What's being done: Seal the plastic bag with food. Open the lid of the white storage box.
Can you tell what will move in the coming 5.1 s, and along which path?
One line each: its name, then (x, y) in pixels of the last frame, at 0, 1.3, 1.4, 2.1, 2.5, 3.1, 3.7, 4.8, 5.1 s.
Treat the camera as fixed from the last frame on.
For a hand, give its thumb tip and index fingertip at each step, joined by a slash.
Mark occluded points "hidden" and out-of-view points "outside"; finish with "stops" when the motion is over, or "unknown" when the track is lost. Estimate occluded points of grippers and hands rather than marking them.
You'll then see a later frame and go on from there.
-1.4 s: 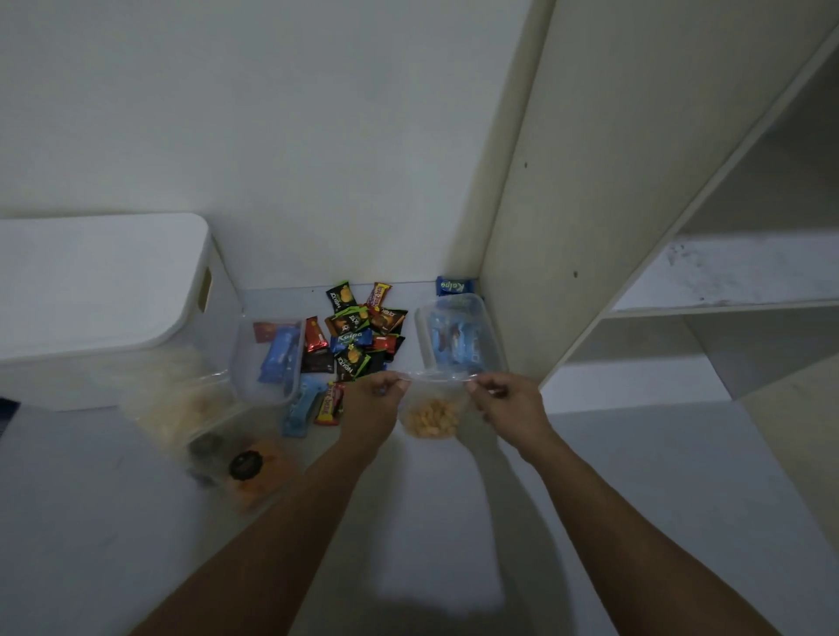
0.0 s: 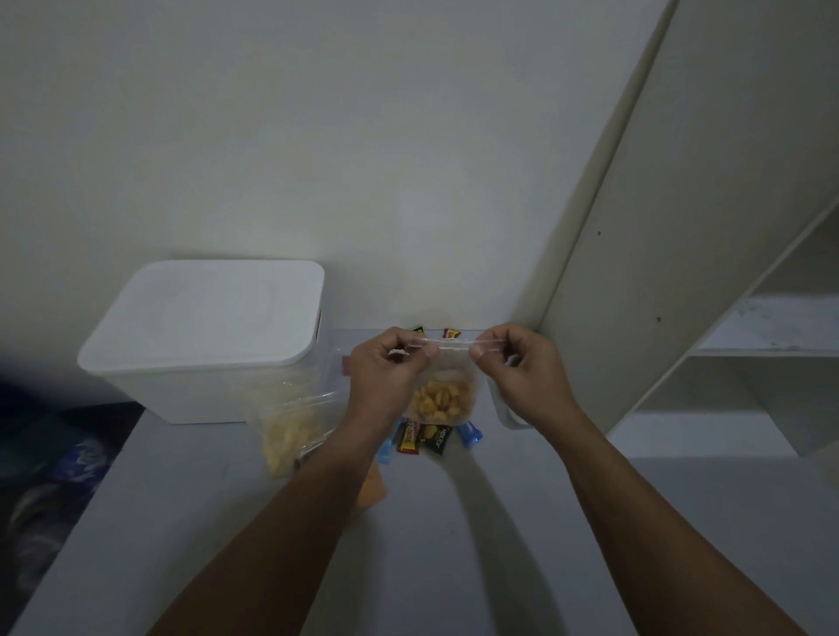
clear zip bag of golden snacks: (442, 389) (445, 392) (447, 390) (457, 381) (444, 392) (427, 462) (373, 492) (376, 502) (376, 502)
white storage box lid: (214, 312) (214, 312) (214, 312) (214, 312) (214, 312) (214, 312) (214, 312) (214, 313) (195, 288)
left hand: (432, 348)/(432, 348) (439, 345)/(442, 346) (439, 343)/(445, 348) (434, 329)/(439, 354) (438, 350)/(452, 357) (395, 436)/(400, 436) (318, 464)/(314, 461) (85, 335)/(79, 336) (54, 318)/(54, 316)
right hand: (472, 346)/(476, 350) (482, 348)/(486, 349) (483, 348)/(487, 349) (479, 352)/(489, 340) (476, 362)/(475, 364) (445, 418)/(449, 420) (387, 438)/(376, 427) (310, 318)/(317, 316) (297, 295)/(310, 293)

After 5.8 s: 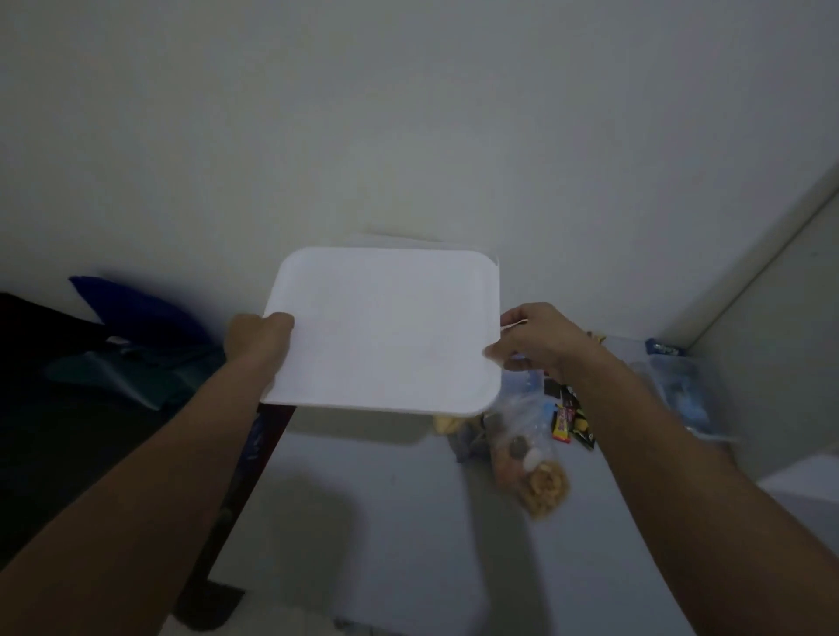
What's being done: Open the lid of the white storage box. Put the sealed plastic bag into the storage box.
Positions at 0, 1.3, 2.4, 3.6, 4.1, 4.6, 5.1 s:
clear zip bag of golden snacks: (540, 477) (540, 477) (554, 469) (476, 295) (483, 298) (490, 308) (490, 308)
white storage box lid: (385, 329) (344, 509) (382, 480) stops
clear zip bag of orange snacks: (511, 455) (511, 455) (505, 451) (448, 291) (465, 294) (484, 298) (484, 298)
clear zip bag of yellow sticks: (451, 424) (451, 424) (451, 424) (451, 424) (451, 424) (454, 397) (461, 385)
clear zip bag of dark snacks: (471, 442) (471, 442) (471, 442) (471, 442) (471, 442) (483, 432) (512, 412)
left hand: (289, 320)/(281, 333) (300, 463)/(288, 453) (502, 407)/(504, 413) (443, 283)/(443, 286) (456, 287)/(460, 292) (433, 353)/(412, 345) (458, 344)/(450, 339)
right hand: (488, 354)/(494, 337) (458, 494)/(456, 489) (570, 442)/(564, 422) (474, 270)/(473, 275) (505, 268)/(492, 268) (509, 376)/(514, 359) (547, 354)/(532, 359)

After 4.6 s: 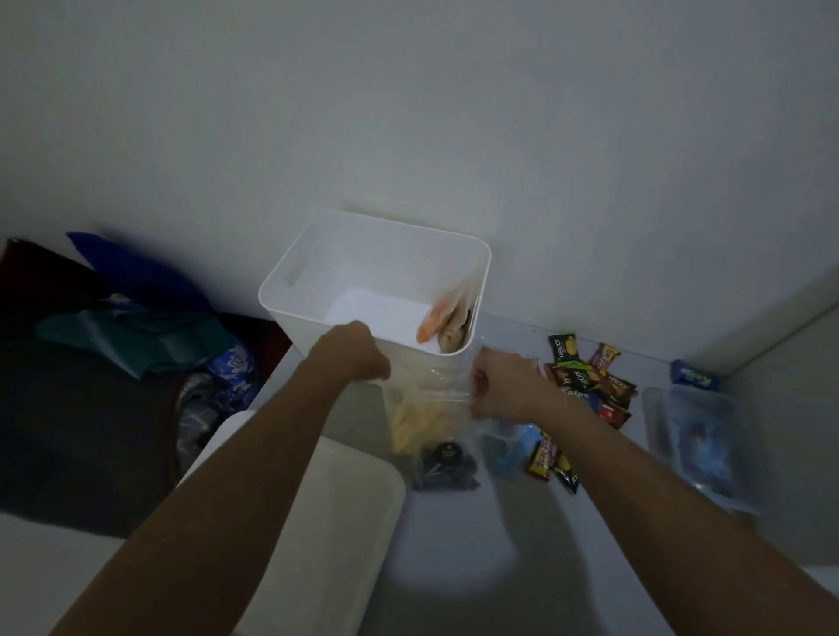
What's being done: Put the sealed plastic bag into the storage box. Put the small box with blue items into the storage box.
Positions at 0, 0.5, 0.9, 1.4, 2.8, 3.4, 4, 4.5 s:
clear zip bag of yellow sticks: (417, 417) (415, 415) (413, 257) (397, 304) (426, 331) stops
clear zip bag of dark snacks: (447, 459) (479, 445) (488, 294) (427, 321) hidden hidden hidden hidden
clear tub of light blue packets: (704, 446) (704, 446) (704, 446) (704, 446) (704, 446) (704, 446) (700, 452) (606, 389)
left hand: (385, 373)/(365, 359) (406, 374)/(393, 369) (374, 176)/(368, 187) (385, 277)/(375, 284) (455, 307)/(450, 310) (602, 444)/(590, 447) (678, 479)/(665, 471) (580, 394)/(570, 394)
right hand: (471, 413)/(476, 395) (511, 402)/(492, 406) (534, 214)/(511, 186) (447, 293)/(434, 292) (527, 348)/(524, 350) (700, 456)/(698, 462) (716, 500)/(718, 492) (656, 429)/(658, 408)

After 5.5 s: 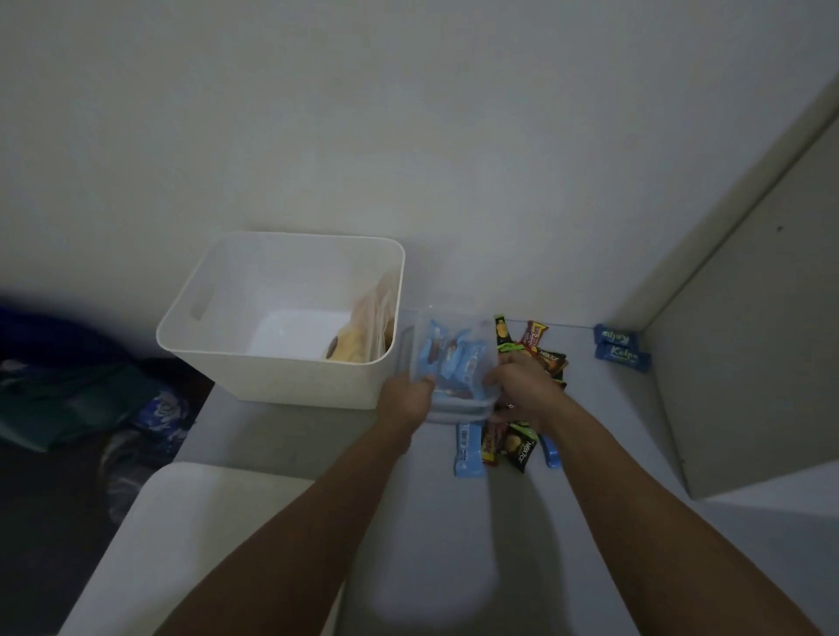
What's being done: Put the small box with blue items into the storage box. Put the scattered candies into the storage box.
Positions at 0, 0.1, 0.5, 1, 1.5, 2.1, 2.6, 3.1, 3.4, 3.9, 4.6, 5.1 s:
clear tub of light blue packets: (454, 355) (468, 333) (406, 237) (275, 291) (273, 322) (255, 323) stops
clear tub of dark blue and red packets: (454, 404) (466, 388) (408, 297) (274, 339) (274, 362) (286, 347) (296, 334) (296, 334) (296, 334) (296, 334) (296, 334) hidden
handful of blue, red and brown candies: (480, 446) (480, 446) (480, 446) (480, 446) (480, 446) (480, 446) (480, 446) (484, 430) (482, 428) (471, 427) (474, 363) (317, 268)
handful of black-green and blue candies: (527, 443) (527, 443) (527, 443) (527, 443) (527, 443) (527, 443) (527, 443) (532, 425) (532, 420) (539, 426) (532, 337) (369, 238)
left hand: (432, 376)/(429, 384) (443, 351)/(442, 360) (375, 251)/(372, 266) (236, 309)/(235, 309) (231, 291)/(229, 288) (224, 289)/(203, 280) (421, 284)/(416, 268) (523, 464)/(489, 400) (525, 461)/(493, 411) (484, 438)/(471, 417) (486, 367)/(477, 360) (327, 266)/(313, 270)
right hand: (484, 380)/(486, 371) (499, 355)/(503, 348) (439, 259)/(446, 252) (285, 320)/(293, 313) (287, 345)/(284, 342) (278, 315)/(294, 315) (465, 302)/(463, 302) (531, 444)/(536, 401) (524, 430)/(524, 393) (536, 438)/(544, 418) (528, 353)/(533, 327) (362, 258)/(367, 240)

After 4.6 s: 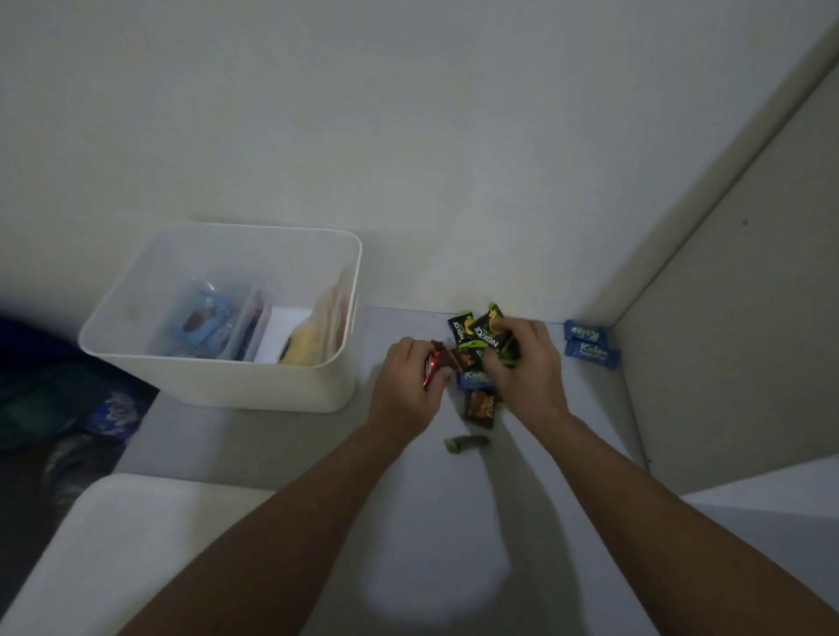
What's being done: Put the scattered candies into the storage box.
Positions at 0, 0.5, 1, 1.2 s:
handful of blue, red and brown candies: (434, 363) (256, 263) (241, 345) hidden
handful of black-green and blue candies: (493, 336) (312, 231) (253, 327) hidden
left hand: (444, 368)/(435, 361) (269, 261)/(254, 266) (207, 251)/(231, 283) (250, 235)/(265, 268)
right hand: (489, 353)/(494, 326) (305, 253)/(312, 232) (287, 233)/(299, 257) (353, 232)/(359, 251)

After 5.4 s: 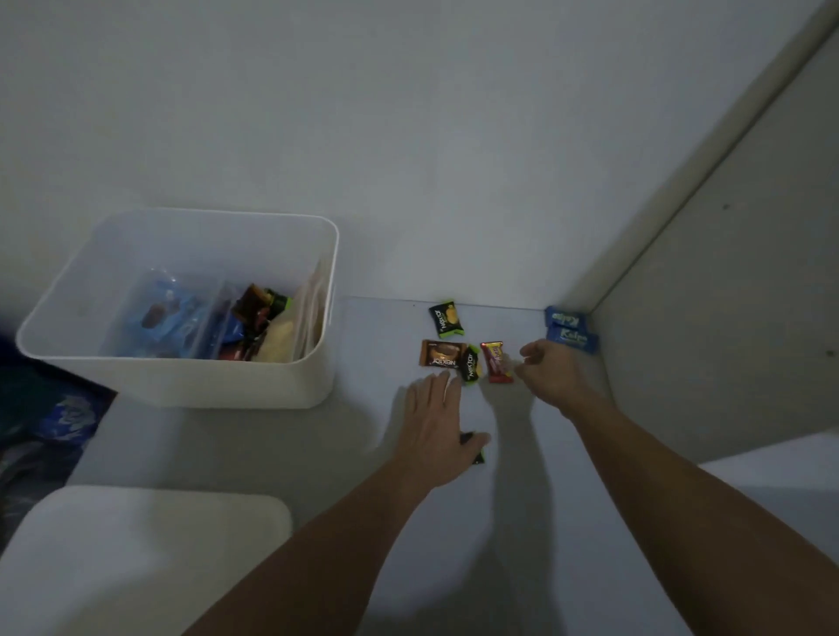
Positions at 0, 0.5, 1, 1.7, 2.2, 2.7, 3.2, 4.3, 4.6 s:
handful of black-green and brown candies: (448, 355) (449, 361) (453, 346) (451, 374) (438, 399) (433, 412) (431, 378) (195, 332) (195, 332)
handful of blue Kalpa wafers and red candy: (569, 329) (569, 329) (567, 325) (513, 370) (496, 386) (489, 392) (489, 379) (251, 312) (251, 312)
left hand: (488, 431)/(457, 379) (498, 416)/(454, 363) (485, 369)/(462, 316) (460, 371)/(443, 373) (440, 395)/(420, 399) (424, 421)/(414, 413) (436, 381)/(412, 387) (201, 263)/(208, 285) (138, 278)/(146, 312)
right hand: (511, 362)/(521, 356) (497, 388)/(552, 329) (496, 358)/(525, 316) (489, 379)/(503, 379) (472, 399)/(483, 395) (489, 408)/(493, 404) (496, 392)/(502, 389) (255, 243)/(271, 255) (252, 282)/(262, 289)

